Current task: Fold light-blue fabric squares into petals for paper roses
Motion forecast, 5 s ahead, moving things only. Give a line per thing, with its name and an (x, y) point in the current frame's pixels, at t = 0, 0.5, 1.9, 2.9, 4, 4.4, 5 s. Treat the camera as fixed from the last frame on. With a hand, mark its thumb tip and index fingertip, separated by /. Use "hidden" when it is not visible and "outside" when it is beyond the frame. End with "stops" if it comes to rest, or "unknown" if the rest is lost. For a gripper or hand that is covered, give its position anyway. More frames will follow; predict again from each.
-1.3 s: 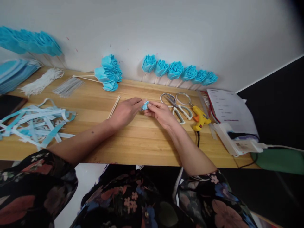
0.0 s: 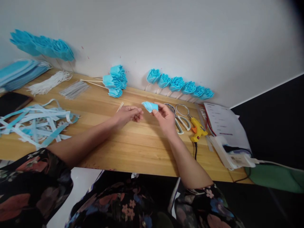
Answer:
light-blue folded fabric rose bud: (150, 107) (147, 107) (144, 111) (143, 114) (149, 111) (151, 109) (151, 110)
left hand: (145, 111)/(144, 114) (146, 111)/(149, 114) (146, 114)/(145, 112) (146, 115)/(142, 116) (129, 88)/(131, 91) (117, 120)/(119, 112) (109, 117)/(111, 107)
right hand: (153, 110)/(153, 105) (152, 113)/(149, 109) (143, 115)/(141, 114) (143, 119)/(140, 119) (149, 113)/(146, 114) (152, 111)/(149, 113) (152, 111)/(149, 110)

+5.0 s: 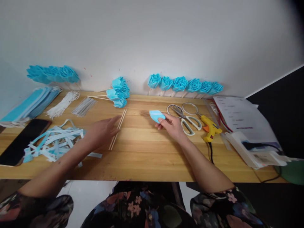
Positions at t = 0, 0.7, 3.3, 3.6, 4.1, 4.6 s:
light-blue folded fabric rose bud: (157, 117) (158, 115) (163, 111) (160, 112) (159, 117) (159, 117)
left hand: (118, 129)/(118, 119) (89, 145)/(95, 143) (144, 125)/(146, 108) (162, 117)/(156, 107) (162, 110)/(154, 115) (161, 109)/(156, 114)
right hand: (158, 118)/(154, 116) (159, 118)/(156, 113) (167, 113)/(163, 117) (164, 116)/(158, 117) (160, 118)/(154, 114) (160, 119)/(154, 114)

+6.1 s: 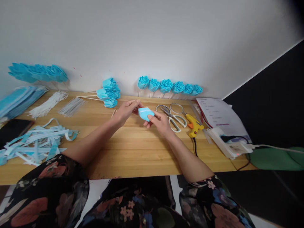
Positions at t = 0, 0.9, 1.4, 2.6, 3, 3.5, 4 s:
light-blue folded fabric rose bud: (146, 114) (147, 113) (147, 111) (153, 112) (154, 112) (159, 111) (152, 111)
left hand: (142, 100)/(142, 109) (144, 104)/(141, 107) (153, 115)/(147, 110) (147, 105)/(144, 112) (148, 109)/(146, 112) (150, 111)/(147, 114) (154, 112)/(150, 112)
right hand: (147, 115)/(143, 114) (148, 114)/(144, 115) (148, 114)/(144, 114) (156, 112)/(153, 116) (157, 112)/(153, 115) (162, 110)/(154, 108) (157, 111)/(153, 114)

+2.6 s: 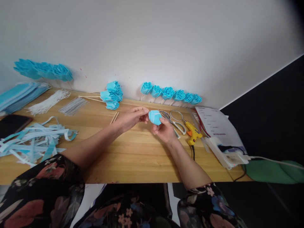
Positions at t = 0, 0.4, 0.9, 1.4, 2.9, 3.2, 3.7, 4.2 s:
light-blue folded fabric rose bud: (155, 117) (156, 118) (161, 117) (154, 116) (159, 116) stops
left hand: (150, 110)/(147, 117) (151, 114)/(149, 117) (152, 116)/(149, 119) (157, 117)/(152, 118) (158, 116)/(152, 121) (158, 118)/(154, 120) (153, 119)/(151, 120) (153, 113)/(150, 118)
right hand: (158, 118)/(154, 122) (159, 118)/(155, 121) (164, 116)/(156, 114) (159, 117)/(155, 120) (159, 110)/(159, 119) stops

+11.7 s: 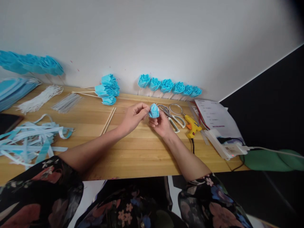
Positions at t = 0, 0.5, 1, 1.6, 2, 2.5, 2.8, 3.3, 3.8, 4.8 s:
left hand: (151, 108)/(147, 114) (151, 109)/(148, 114) (153, 112)/(149, 113) (150, 112)/(148, 114) (147, 113)/(147, 112) (152, 111)/(150, 113) (153, 111)/(149, 113) (149, 112)/(147, 113) (148, 113)/(150, 114) (150, 111)/(148, 112)

